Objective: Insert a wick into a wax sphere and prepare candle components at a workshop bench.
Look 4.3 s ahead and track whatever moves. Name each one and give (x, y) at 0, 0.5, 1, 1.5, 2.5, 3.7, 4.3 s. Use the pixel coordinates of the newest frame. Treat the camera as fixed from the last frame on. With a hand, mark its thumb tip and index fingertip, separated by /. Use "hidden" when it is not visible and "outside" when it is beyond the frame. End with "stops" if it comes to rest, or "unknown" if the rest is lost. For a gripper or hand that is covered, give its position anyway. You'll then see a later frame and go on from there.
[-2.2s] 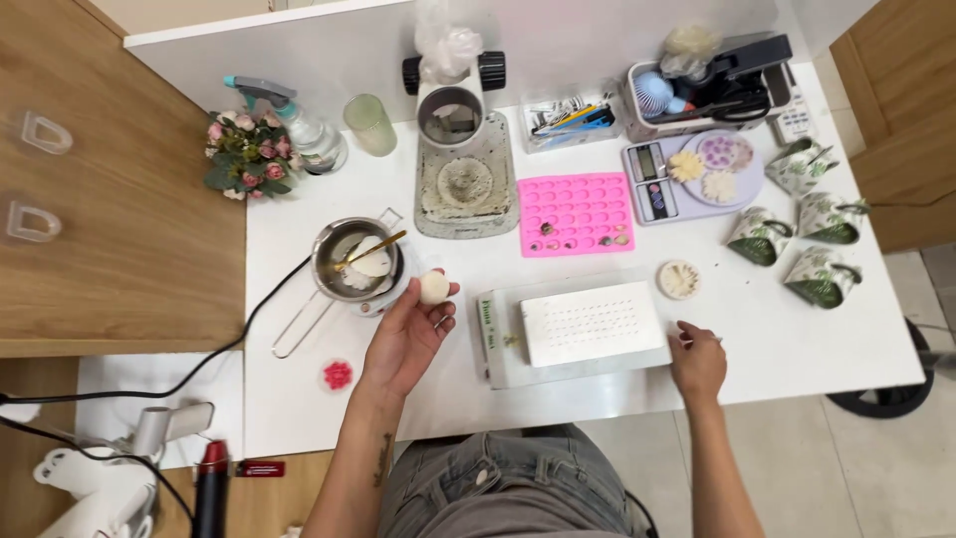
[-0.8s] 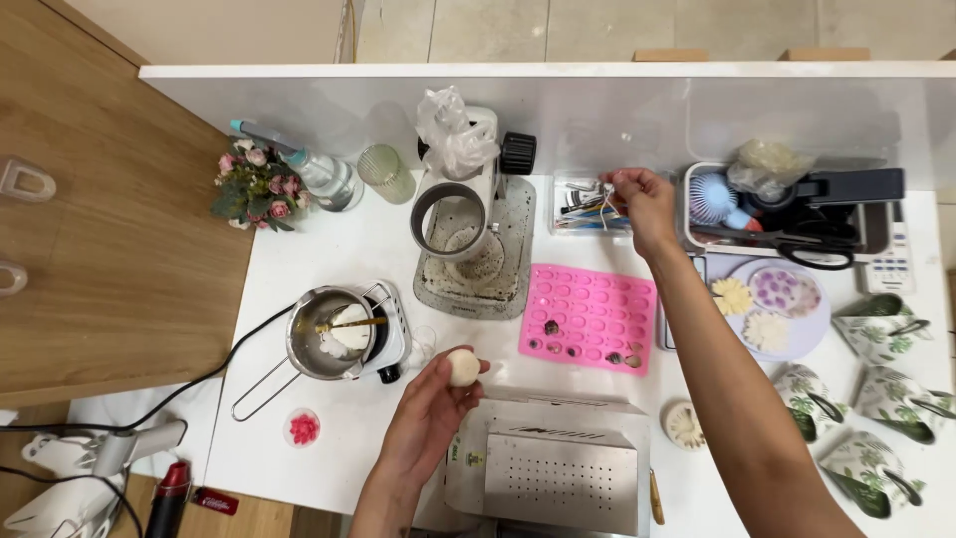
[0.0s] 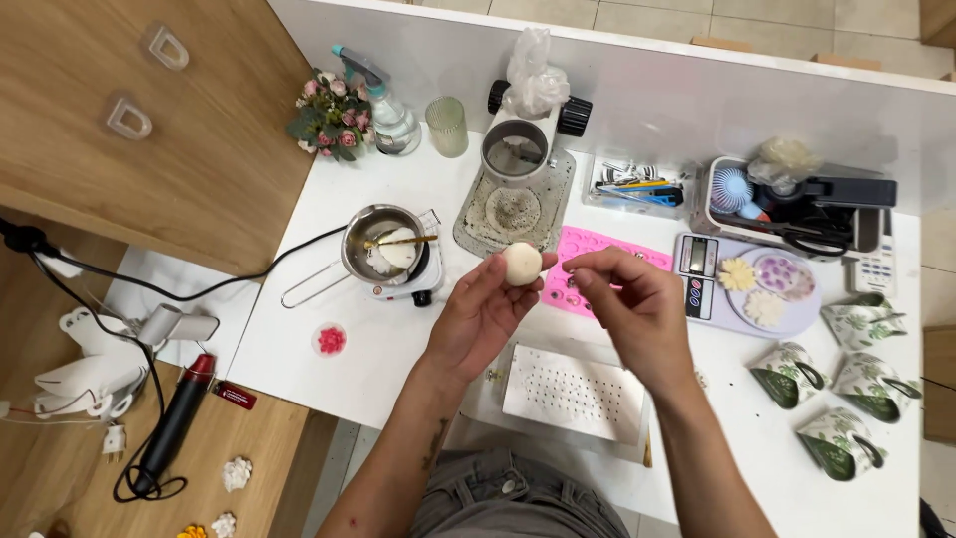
white wax sphere: (521, 265) (535, 308) (536, 320) (540, 325) (530, 312) (547, 322) (549, 322)
white candle wick with metal tab: (586, 278) (576, 334) (562, 333) (562, 332) (608, 341) (589, 338) (587, 341)
left hand: (493, 257)/(529, 249) (522, 323)/(536, 279) (532, 346)/(537, 291) (543, 355)/(543, 298) (526, 335)/(527, 282) (549, 348)/(547, 295) (550, 348)/(551, 296)
right hand: (579, 277)/(568, 270) (569, 323)/(563, 308) (564, 336)/(570, 332) (564, 333)/(564, 332) (580, 325)/(587, 324) (573, 331)/(584, 335) (569, 328)/(572, 324)

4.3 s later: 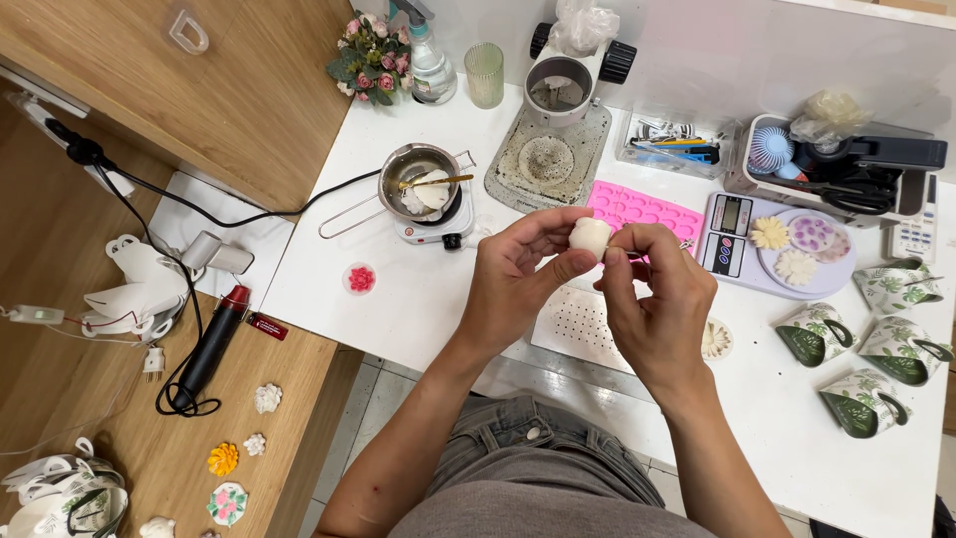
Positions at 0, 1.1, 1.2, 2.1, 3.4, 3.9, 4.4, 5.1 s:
white wax sphere: (590, 238) (597, 236) (599, 239) (494, 265) (526, 235) (587, 234) (586, 240) (593, 247)
white candle wick with metal tab: (627, 257) (619, 250) (621, 251) (542, 301) (571, 279) (596, 291) (601, 290) (624, 312)
wooden-handled awl: (662, 404) (662, 404) (662, 404) (662, 404) hidden (737, 321) (653, 300) (654, 299)
left hand: (591, 261)/(592, 214) (598, 260)/(598, 215) (599, 265)/(599, 216) (478, 267)/(496, 245) (509, 241)/(526, 221) (567, 213)/(609, 213) (570, 225)/(600, 220) (583, 238)/(610, 228)
right hand: (610, 244)/(613, 241) (626, 247)/(632, 251) (626, 243)/(635, 247) (634, 287)/(642, 274) (663, 396)/(683, 373) (762, 334)/(745, 317) (661, 309)/(662, 294) (662, 304)/(665, 295)

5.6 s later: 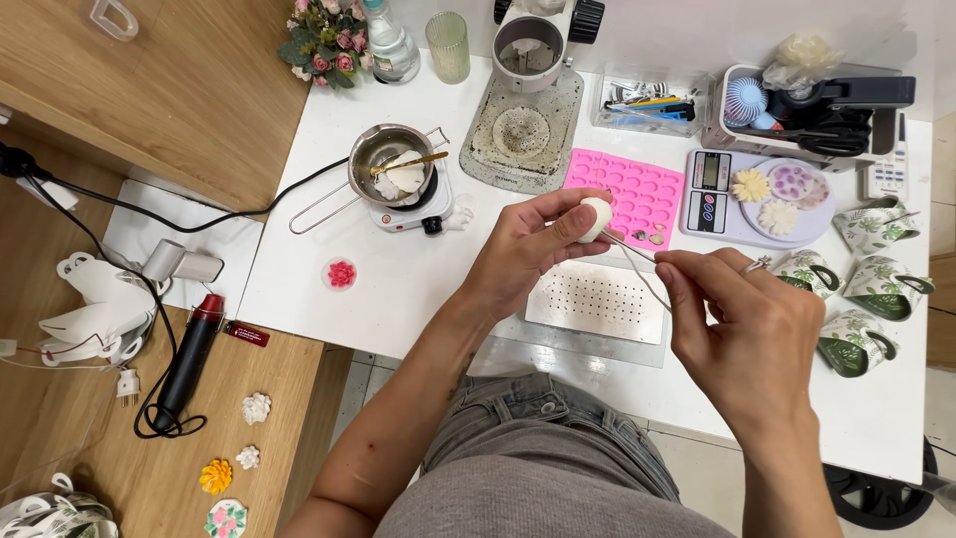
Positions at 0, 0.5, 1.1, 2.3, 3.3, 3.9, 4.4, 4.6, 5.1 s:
white wax sphere: (593, 218) (598, 218) (643, 231) (506, 154) (550, 177) (561, 185) (594, 218) (623, 248) (619, 241)
white candle wick with metal tab: (639, 273) (632, 278) hidden (521, 199) (576, 215) (588, 223) (653, 280) (623, 262) (555, 219)
wooden-handled awl: (654, 262) (652, 260) hidden (634, 241) (603, 237) (609, 238) hidden hidden hidden
left hand: (583, 211)/(609, 200) (589, 214)/(611, 198) (688, 245)/(680, 241) (468, 118)/(514, 145) (518, 146)/(573, 165) (546, 158)/(586, 179) (612, 213)/(619, 209) (653, 253)/(652, 225) (655, 265)/(659, 248)
right hand: (664, 266)/(661, 259) (659, 260)/(662, 253) (657, 287)/(631, 286) (637, 252)/(631, 263) (606, 247)/(608, 246) (607, 249)/(609, 251) (624, 272)/(603, 270) (640, 294)/(616, 291) (654, 283)/(626, 288)

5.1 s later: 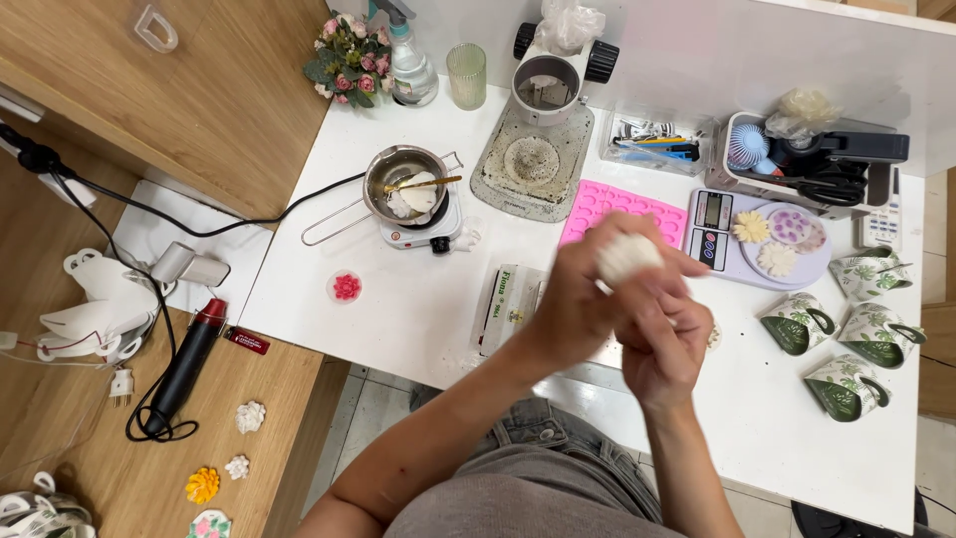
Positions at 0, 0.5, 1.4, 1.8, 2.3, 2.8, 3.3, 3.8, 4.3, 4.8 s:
white wax sphere: (629, 260) (474, 167) (541, 236) (565, 249) (502, 218) (531, 235) (566, 256) (520, 254) (561, 280) (577, 267)
white candle wick with metal tab: (566, 237) (510, 199) (618, 258) (621, 264) (614, 259) (633, 255) (633, 281) (573, 284) (600, 280) (647, 290)
wooden-handled awl: hidden (673, 290) (662, 257) (667, 260) (665, 267) (688, 271) (682, 284) (598, 315) (625, 338) (625, 338)
left hand: (663, 284)/(666, 269) (437, 137)/(484, 154) (545, 205)/(551, 204) (609, 244)/(621, 244) (537, 206)/(544, 204) (448, 186)/(428, 188) (620, 266)/(614, 267) (562, 248)/(569, 257) (601, 270)/(607, 266) (560, 241)/(591, 230)
right hand: (658, 304)/(630, 307) (633, 282)/(629, 280) (622, 259)/(615, 273) (636, 263)/(631, 286) (631, 272)/(626, 288) (653, 272)/(644, 291) (682, 269)/(647, 274) (594, 323)/(600, 312) (611, 286)/(604, 275) (640, 284)/(637, 278)

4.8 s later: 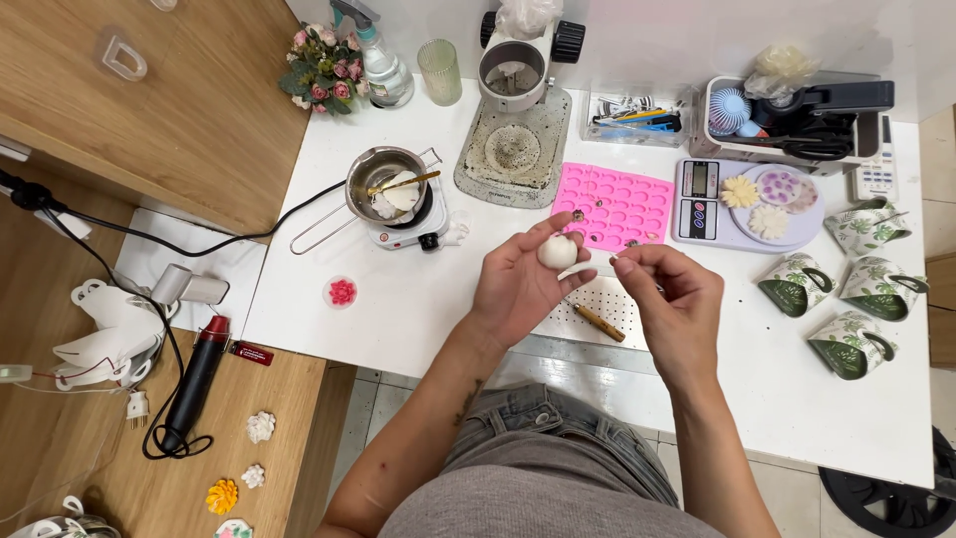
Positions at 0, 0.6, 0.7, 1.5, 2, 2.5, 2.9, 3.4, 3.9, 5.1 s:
white wax sphere: (557, 253) (592, 244) (596, 246) (602, 245) (602, 244) (611, 252) (604, 248) (589, 236) (595, 240) (556, 280)
white candle wick with metal tab: (627, 269) (636, 280) (642, 280) (644, 275) (625, 262) (626, 273) (620, 265) (612, 253) (617, 255) (638, 266)
left hand: (538, 227)/(569, 215) (572, 232)/(606, 214) (576, 237)/(606, 215) (594, 255)/(608, 215) (594, 252)/(611, 214) (614, 273)/(624, 224) (605, 271)/(618, 223) (590, 251)/(598, 210) (599, 260)/(604, 212) (605, 284)/(606, 285)
right hand: (619, 263)/(617, 258) (606, 267)/(617, 255) (611, 263)/(626, 251) (620, 262)/(635, 250) (627, 266)/(634, 261) (634, 267)/(623, 274) (631, 266)/(617, 282) (614, 262)/(623, 257) (617, 256)/(621, 265) (678, 243)/(663, 253)

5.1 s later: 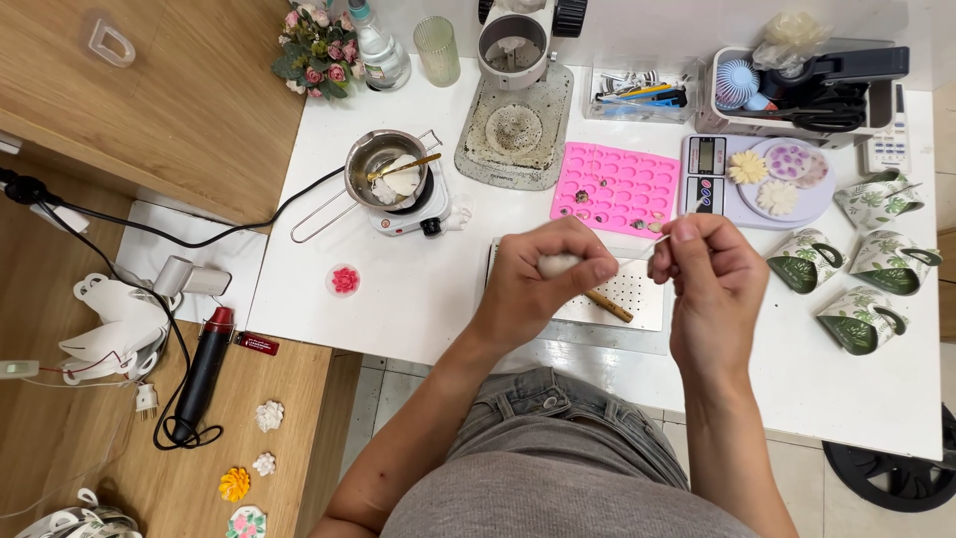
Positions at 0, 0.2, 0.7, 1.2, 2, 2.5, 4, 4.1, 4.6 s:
white wax sphere: (557, 266) (555, 262) (549, 247) (566, 223) (575, 223) (579, 221) (529, 212) (532, 211) (537, 214)
white candle wick with metal tab: (642, 250) (595, 254) (627, 248) (600, 249) (599, 247) (596, 237) (540, 265) (544, 262) (551, 257)
wooden-handled awl: (603, 303) (603, 303) (603, 303) (603, 303) (603, 303) (603, 303) (608, 263) stops
left hand: (608, 269)/(609, 270) (602, 261)/(604, 261) (596, 240)/(594, 238) (542, 204)/(582, 184) (562, 212)/(590, 185) (568, 215)/(597, 186) (509, 189)/(553, 194) (512, 188)/(555, 192) (522, 194)/(559, 194)
right hand: (684, 224)/(669, 235) (675, 214)/(689, 198) (617, 251)/(620, 245) (596, 248)/(604, 253) (600, 245)/(603, 252) (600, 235)/(599, 249) (628, 264)/(634, 258) (627, 267)/(631, 264) (625, 268)/(631, 266)

